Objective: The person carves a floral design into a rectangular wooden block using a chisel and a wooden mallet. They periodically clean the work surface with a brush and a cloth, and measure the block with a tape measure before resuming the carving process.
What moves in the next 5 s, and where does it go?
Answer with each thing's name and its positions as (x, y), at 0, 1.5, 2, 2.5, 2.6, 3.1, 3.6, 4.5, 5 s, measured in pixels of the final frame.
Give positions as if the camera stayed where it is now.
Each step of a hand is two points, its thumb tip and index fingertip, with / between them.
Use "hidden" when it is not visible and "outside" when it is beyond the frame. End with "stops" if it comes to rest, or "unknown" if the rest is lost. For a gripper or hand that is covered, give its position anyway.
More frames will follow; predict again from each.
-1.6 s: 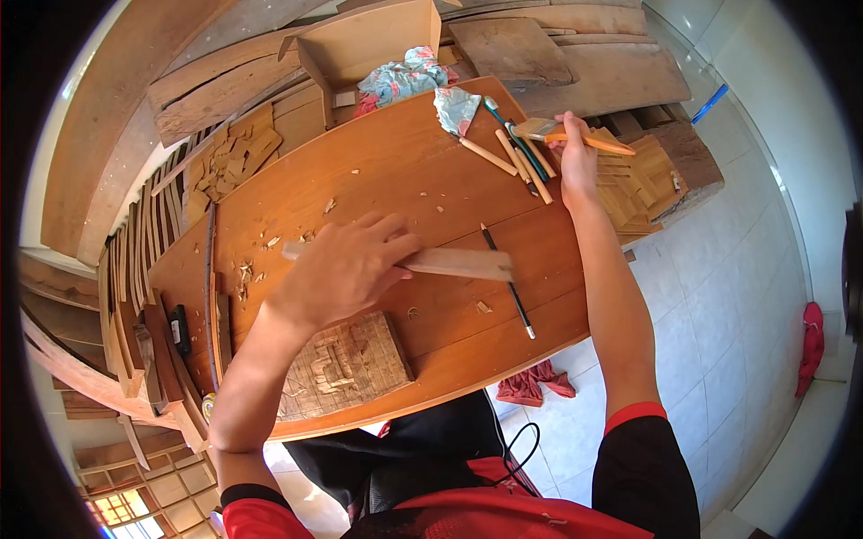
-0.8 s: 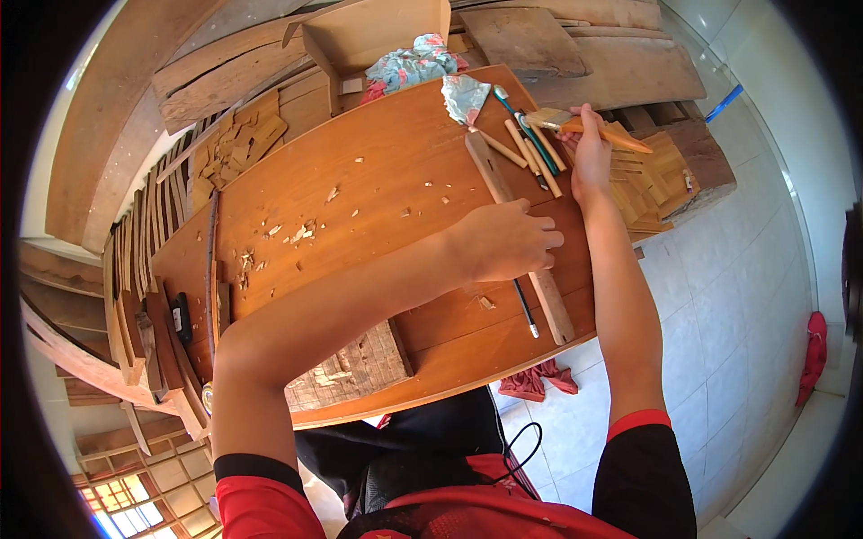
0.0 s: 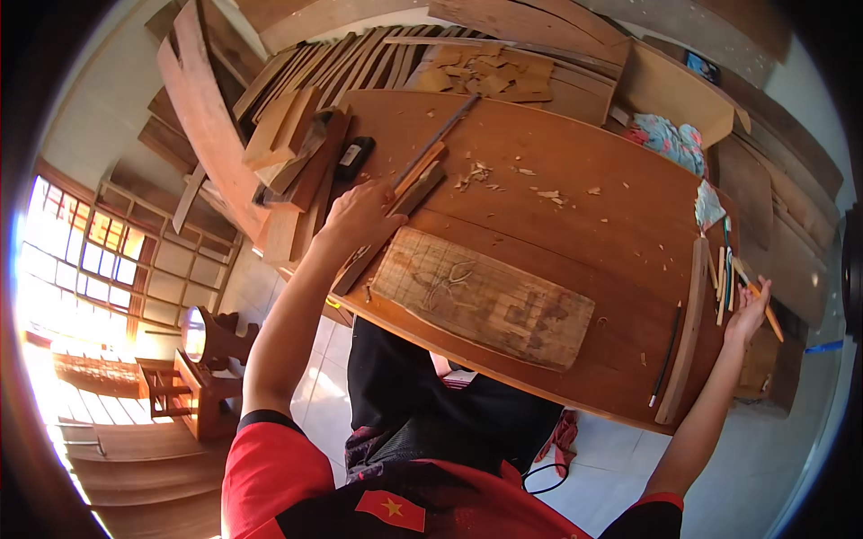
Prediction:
orange-handled paintbrush: (755, 294) (752, 289) (750, 286) (749, 289) (750, 291) (773, 287) (667, 363) (679, 318) (669, 304)
carved rectangular wooden block: (481, 296) (481, 296) (481, 296) (481, 296) (481, 296) (491, 301) (385, 166) (259, 223) (549, 147)
pair of thin wooden strips: (398, 209) (707, 320) (693, 324) (702, 315) stops
left hand: (399, 217)/(386, 194) (719, 314)/(712, 252) (704, 316)/(704, 271) (710, 330)/(708, 254) (667, 344)/(681, 252) (448, 335)/(506, 276) (347, 263)/(305, 157) (265, 278)/(226, 217) (523, 190)/(508, 97)
right hand: (767, 283)/(759, 275) (763, 275)/(753, 270) (762, 274)/(751, 269) (762, 277)/(751, 271) (763, 279)/(751, 272) (783, 283)/(775, 263) (648, 348)/(666, 373) (665, 305)/(670, 318) (666, 286)/(659, 300)

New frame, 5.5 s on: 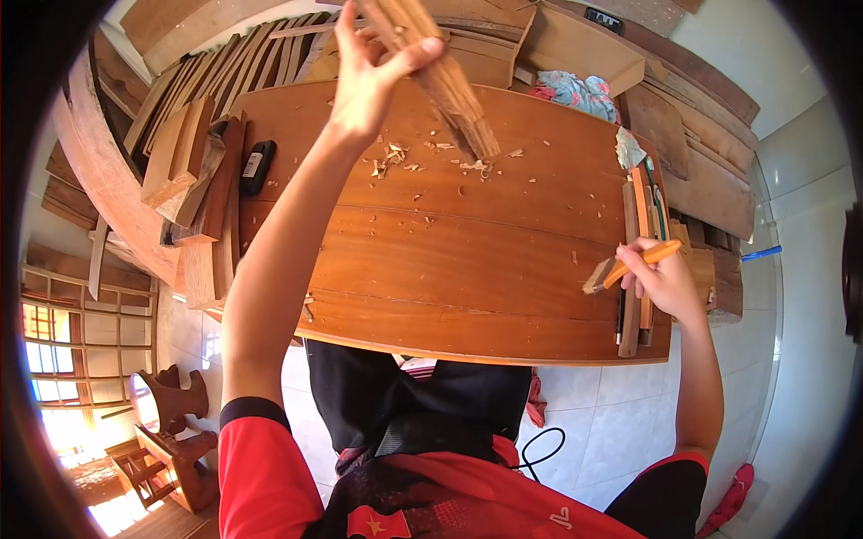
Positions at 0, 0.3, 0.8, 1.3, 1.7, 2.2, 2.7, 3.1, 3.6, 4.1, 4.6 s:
orange-handled paintbrush: (627, 265) (599, 237) (635, 192) (593, 160) (609, 176) (557, 112) (544, 131) (531, 141) (496, 118) (458, 76) (428, 169)
carved rectangular wooden block: (431, 67) (290, 93) (421, 159) (480, 275) (478, 305) (486, 303) stops
left hand: (427, 47)/(367, 8) (272, 83)/(285, 79) (408, 262)/(332, 106) (429, 337)/(468, 227) (460, 355)/(514, 280) (486, 356)/(529, 293) (488, 356)/(522, 294) stops
right hand: (620, 250)/(623, 267) (590, 217)/(595, 240) (628, 183)/(633, 198) (589, 148)/(587, 163) (609, 167)/(603, 175) (558, 105)/(551, 113) (533, 110)/(538, 128) (507, 109)/(534, 137) (486, 87)/(497, 116) (460, 67)/(455, 71) (434, 164)/(431, 160)

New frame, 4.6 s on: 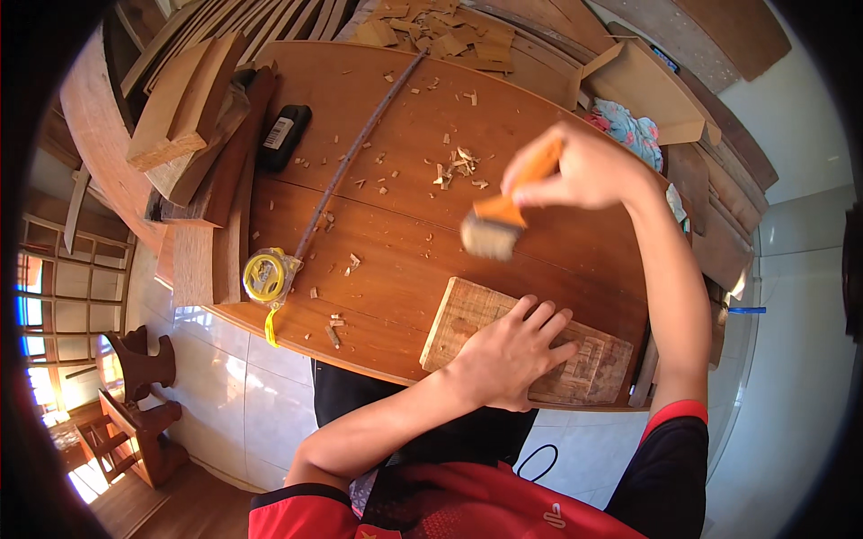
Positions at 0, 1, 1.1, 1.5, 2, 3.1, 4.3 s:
orange-handled paintbrush: (512, 198) (443, 186) (424, 225) (533, 67) (519, 258) (299, 285) (326, 177)
yellow tape measure: (270, 275) (270, 275) (270, 275) (270, 275) (286, 271) (171, 424) (183, 420)
left hand: (529, 400)/(572, 345) (530, 399)/(570, 344) (532, 400)/(572, 344) (545, 401)/(577, 338) (295, 299)/(278, 248) (185, 451)/(161, 379) (197, 445)/(176, 379)
right hand: (522, 196)/(515, 188) (449, 189)/(444, 178) (436, 221)/(430, 209) (536, 66)/(537, 60) (534, 269)/(526, 253) (303, 276)/(309, 266) (324, 167)/(334, 167)

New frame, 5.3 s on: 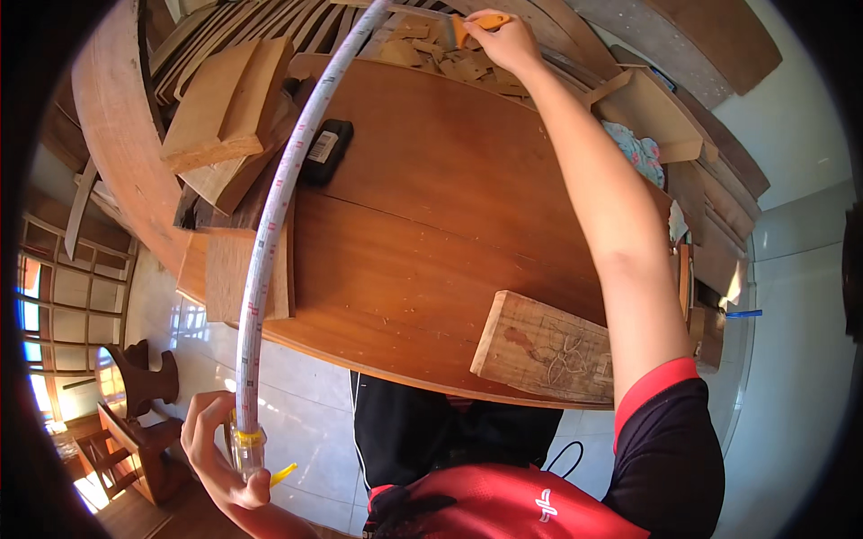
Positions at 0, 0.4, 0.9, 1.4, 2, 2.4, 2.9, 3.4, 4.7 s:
orange-handled paintbrush: (475, 27) (504, 46) (598, 87) (609, 87) (597, 115) (563, 214) (532, 283) (521, 184) (651, 252)
yellow tape measure: (247, 451) (263, 448) (352, 391) (372, 256) (379, 254) (376, 254) (372, 249) (367, 248) (371, 212)
left hand: (276, 474)/(230, 398) (297, 473)/(254, 397) (377, 419)/(348, 347) (386, 280)/(378, 227) (398, 274)/(384, 224) (399, 273)/(383, 224) (394, 268)/(373, 221) (388, 260)/(351, 210) (397, 226)/(363, 183)
right hand: (463, 34)/(468, 31) (507, 51)/(502, 47) (601, 97)/(592, 87) (606, 99)/(598, 87) (591, 123)/(587, 115) (560, 195)/(552, 195) (511, 264)/(501, 257) (505, 178)/(505, 168) (647, 244)/(642, 233)

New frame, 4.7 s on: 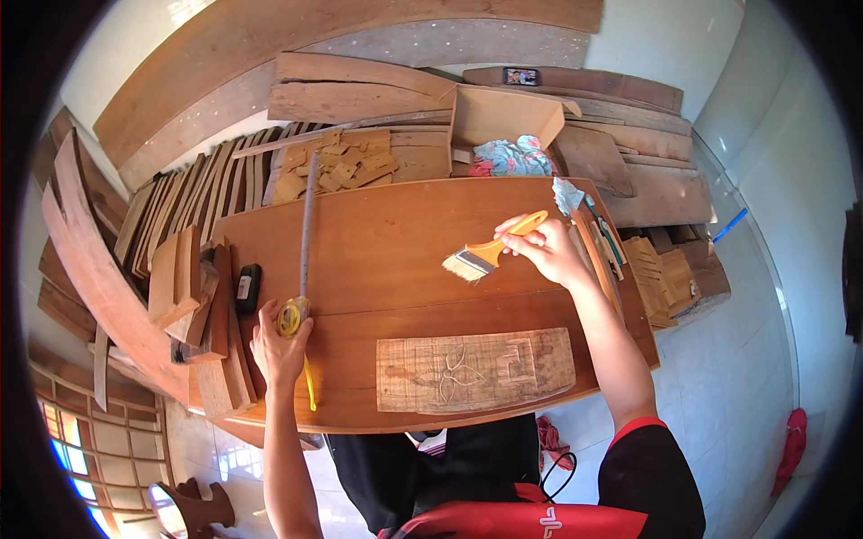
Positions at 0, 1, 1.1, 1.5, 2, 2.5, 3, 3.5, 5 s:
orange-handled paintbrush: (494, 248) (490, 266) (490, 272) (498, 269) stops
pair of thin wooden strips: (599, 263) (599, 263) (599, 263) (599, 263) (599, 263) (599, 263) (599, 263) (599, 263) (581, 282)
left hand: (309, 322)/(277, 300) (421, 373)/(395, 325) (445, 393)/(421, 334) (463, 422)/(455, 363) (472, 398)/(464, 342) (448, 341)/(451, 323) (424, 346)/(429, 328) (483, 415)/(468, 352) (475, 419)/(455, 345)
right hand: (507, 240)/(502, 233) (504, 290)/(497, 275) (505, 300)/(495, 277) (505, 305)/(490, 277) (517, 294)/(506, 272) (524, 309)/(507, 282) (528, 309)/(502, 281) (521, 305)/(502, 275) (572, 300)/(597, 289)

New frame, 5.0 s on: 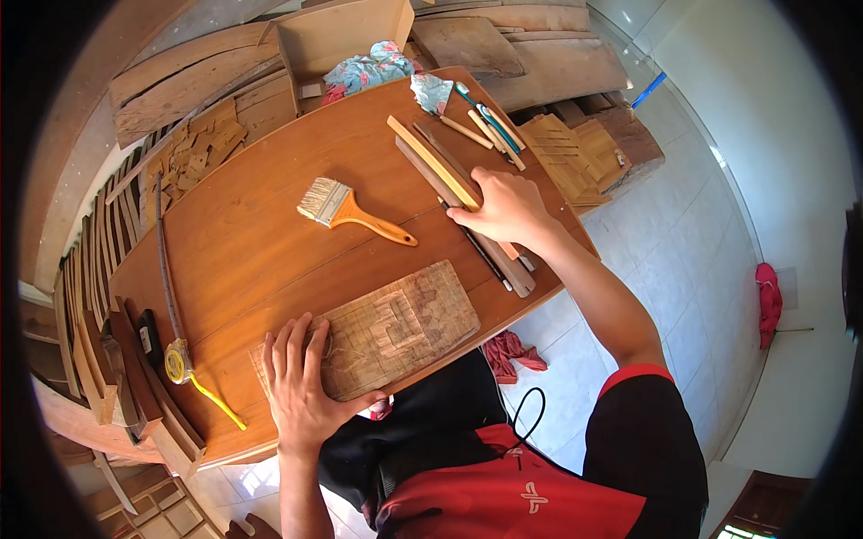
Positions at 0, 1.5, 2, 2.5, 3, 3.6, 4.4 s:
orange-handled paintbrush: (351, 212) (351, 212) (351, 212) (361, 193) (327, 171) (327, 211) (311, 229)
pair of thin wooden strips: (460, 189) (465, 206) stops
small wooden-handled chisel: (462, 129) (426, 191) (286, 391) (216, 414) (197, 434) (213, 426) (219, 417)
left hand: (381, 392)/(321, 325) (365, 378)/(303, 313) (259, 362)/(263, 338) (195, 381)/(216, 368) (201, 404)/(211, 386) (208, 394)/(226, 379) (190, 391)/(210, 380)
right hand: (453, 214)/(484, 190) (437, 181)/(431, 180) (314, 379)/(307, 360) (362, 212)/(383, 197) (337, 190)/(328, 156) (340, 225)/(327, 188) (312, 387)/(293, 353)

